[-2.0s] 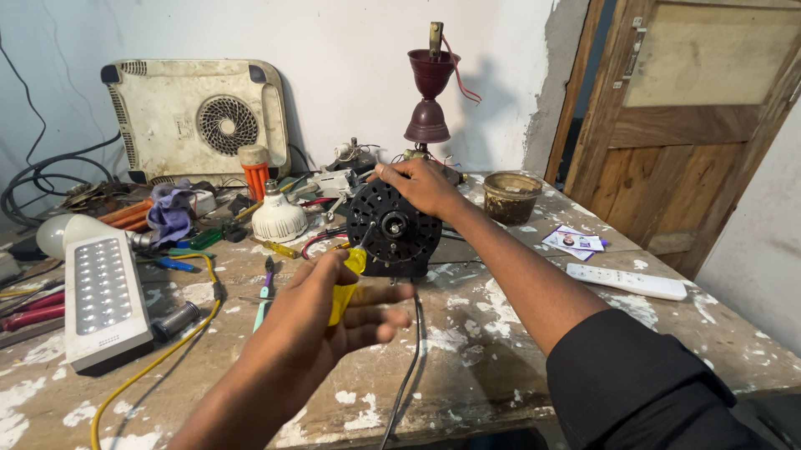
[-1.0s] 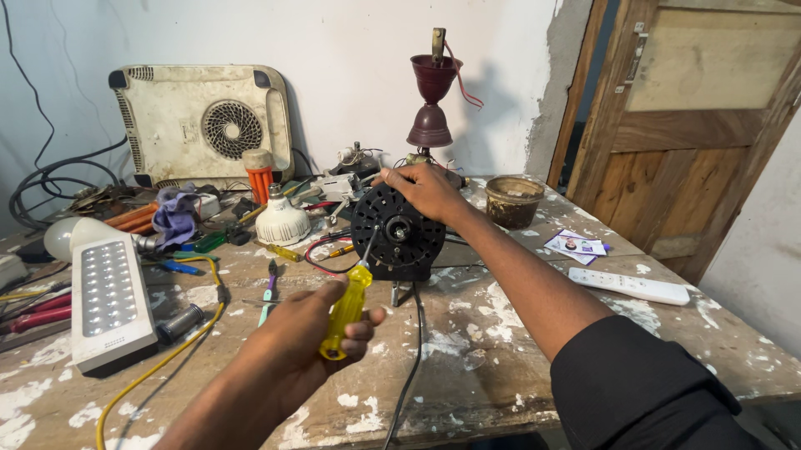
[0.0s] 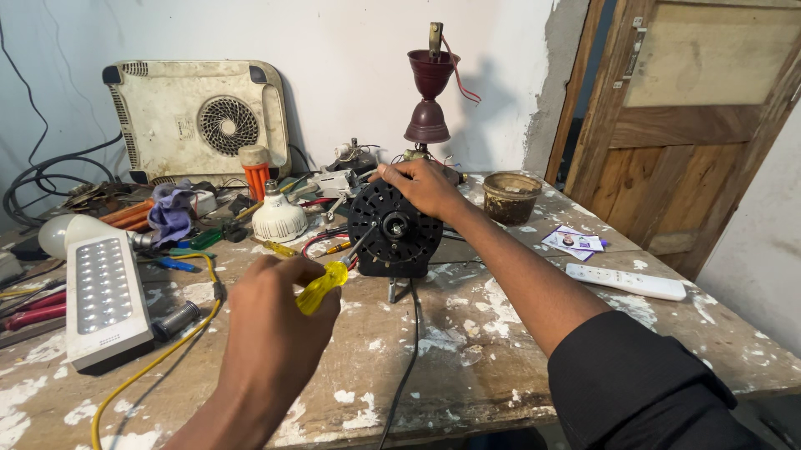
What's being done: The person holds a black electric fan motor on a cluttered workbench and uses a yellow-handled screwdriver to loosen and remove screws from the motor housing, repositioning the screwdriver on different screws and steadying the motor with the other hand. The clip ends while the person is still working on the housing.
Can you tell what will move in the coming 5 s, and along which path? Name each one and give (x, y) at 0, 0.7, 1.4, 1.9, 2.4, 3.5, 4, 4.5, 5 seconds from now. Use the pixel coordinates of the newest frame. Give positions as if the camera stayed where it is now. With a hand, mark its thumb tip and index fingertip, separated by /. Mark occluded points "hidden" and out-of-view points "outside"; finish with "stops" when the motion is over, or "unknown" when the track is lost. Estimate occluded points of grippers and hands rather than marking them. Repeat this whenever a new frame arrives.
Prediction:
yellow-handled screwdriver: (334, 274) (331, 261) (331, 262) (341, 266) (334, 267) (337, 273) (325, 255) (330, 211) (326, 224)
left hand: (339, 283)/(322, 259) (328, 253)/(306, 267) (313, 249)/(325, 282) (336, 267)/(340, 296) (333, 276)/(325, 299) (318, 262)/(333, 288) (340, 271)/(321, 271) (375, 211)/(352, 218) (368, 224)/(352, 227)

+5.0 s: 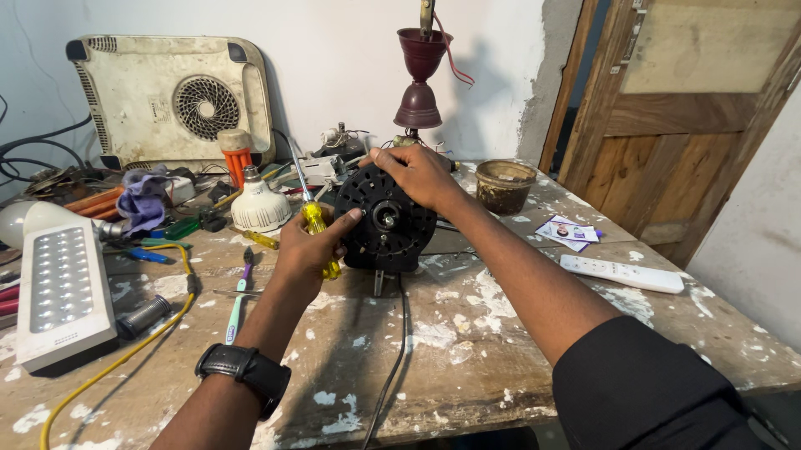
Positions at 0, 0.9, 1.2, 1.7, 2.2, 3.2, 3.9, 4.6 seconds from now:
yellow-handled screwdriver: (312, 212) (349, 209) (349, 213) (347, 217) (368, 217) (318, 254) (309, 281) (314, 273)
left hand: (356, 213)/(339, 216) (362, 223)/(355, 204) (358, 220)/(357, 203) (366, 214)/(350, 202) (354, 230)/(356, 205) (334, 274)/(320, 255) (313, 299)/(303, 281) (314, 295)/(311, 268)

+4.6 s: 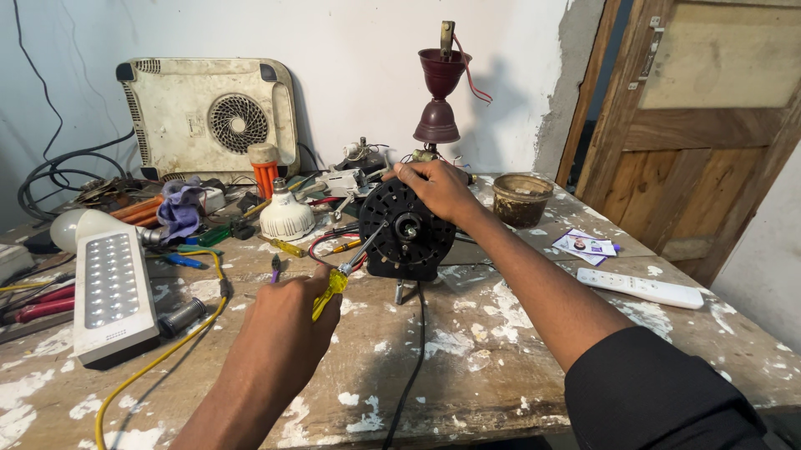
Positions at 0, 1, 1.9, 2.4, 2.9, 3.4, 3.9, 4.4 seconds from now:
yellow-handled screwdriver: (335, 281) (362, 243) (349, 255) (347, 258) (361, 278) (360, 290) (330, 272) (368, 214)
left hand: (335, 302)/(332, 276) (343, 262)/(350, 259) (355, 256)/(341, 237) (348, 251)/(322, 255) (363, 289)/(370, 329) (351, 288)/(368, 333) (369, 287)/(352, 313) (388, 228)/(367, 221)

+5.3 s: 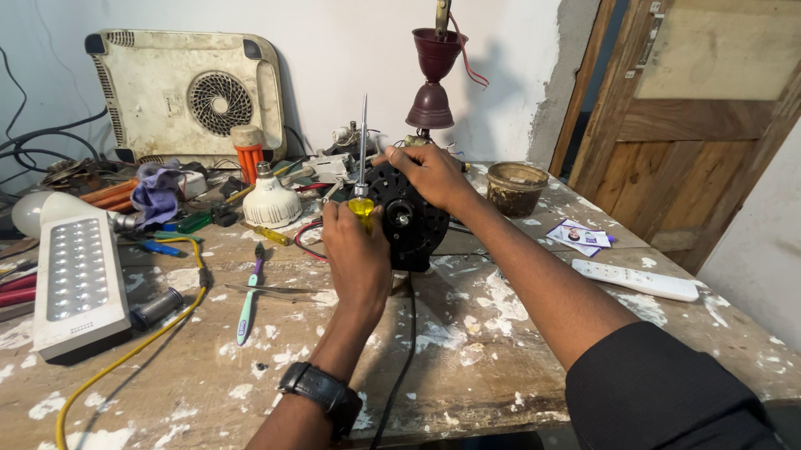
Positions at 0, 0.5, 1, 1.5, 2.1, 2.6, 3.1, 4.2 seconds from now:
yellow-handled screwdriver: (360, 207) (358, 212) (359, 213) (363, 206) (362, 213) (368, 216) (359, 215) (369, 223)
left hand: (377, 207)/(361, 211) (372, 218)/(367, 207) (379, 214)/(364, 208) (367, 220)/(368, 204) (375, 227)/(377, 199) (364, 220)/(371, 205) (365, 227)/(376, 207) (366, 232)/(369, 204)

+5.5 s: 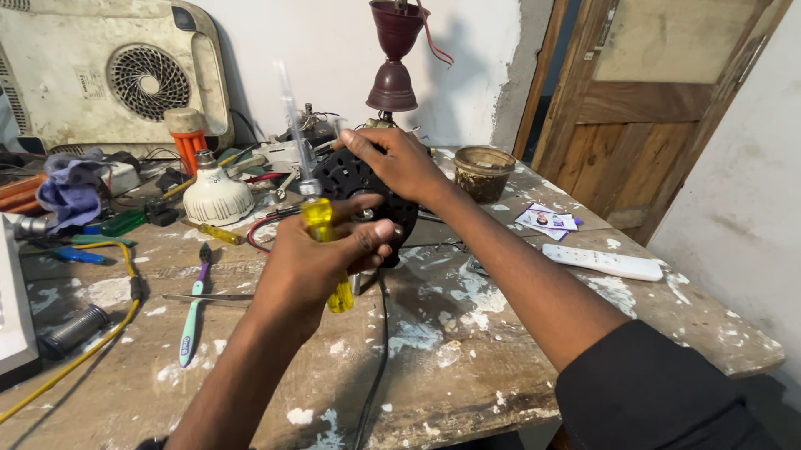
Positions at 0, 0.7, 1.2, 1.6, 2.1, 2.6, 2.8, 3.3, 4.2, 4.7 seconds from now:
yellow-handled screwdriver: (315, 210) (307, 218) (301, 233) (302, 241) (305, 239) (346, 225) (361, 215) (480, 163) (420, 295) (419, 283)
black fan motor: (363, 200) (356, 198) (351, 200) (350, 203) (351, 202) (352, 185) (350, 186) (366, 207) stops
left hand: (382, 231)/(376, 204) (378, 216)/(368, 202) (363, 220)/(359, 202) (360, 228)/(355, 210) (361, 226)/(360, 208) (370, 243)/(356, 220) (381, 255)/(356, 192) (360, 288)/(325, 148) (379, 275)/(321, 167) (379, 274)/(320, 167)
right hand: (346, 137)/(340, 147) (397, 236)/(396, 213) (456, 255)/(443, 245) (453, 265)/(451, 253) (452, 230)/(452, 221) (382, 216)/(330, 198) (373, 203)/(369, 176) (465, 141)/(443, 150) (412, 307)/(404, 279) (407, 298)/(401, 269)

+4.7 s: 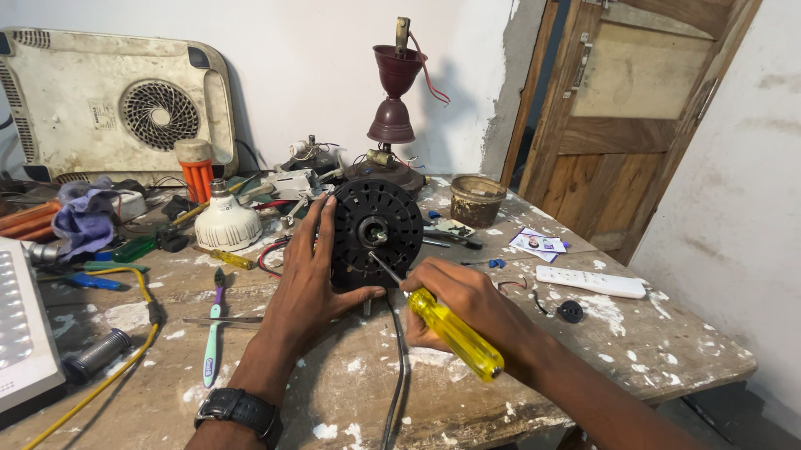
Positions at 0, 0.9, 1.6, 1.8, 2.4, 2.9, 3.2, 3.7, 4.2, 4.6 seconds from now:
yellow-handled screwdriver: (423, 304) (396, 286) (351, 298) (344, 300) (366, 308) (359, 277) (362, 280) (355, 279) (355, 274) (334, 279)
left hand: (382, 297)/(328, 194) (401, 329)/(384, 234) (326, 353)/(333, 305) (325, 360)/(330, 305) (361, 350)/(354, 302) (361, 323)/(363, 325) (367, 334)/(368, 342) (356, 340)/(347, 355) (340, 324)/(351, 328) (318, 297)/(308, 307)
right hand: (412, 319)/(406, 291) (384, 288)/(380, 290) (378, 166)/(379, 161) (340, 189)/(334, 176) (336, 184)/(336, 178) (331, 185)/(330, 179) (332, 185)/(330, 179) (329, 184)/(329, 179) stops

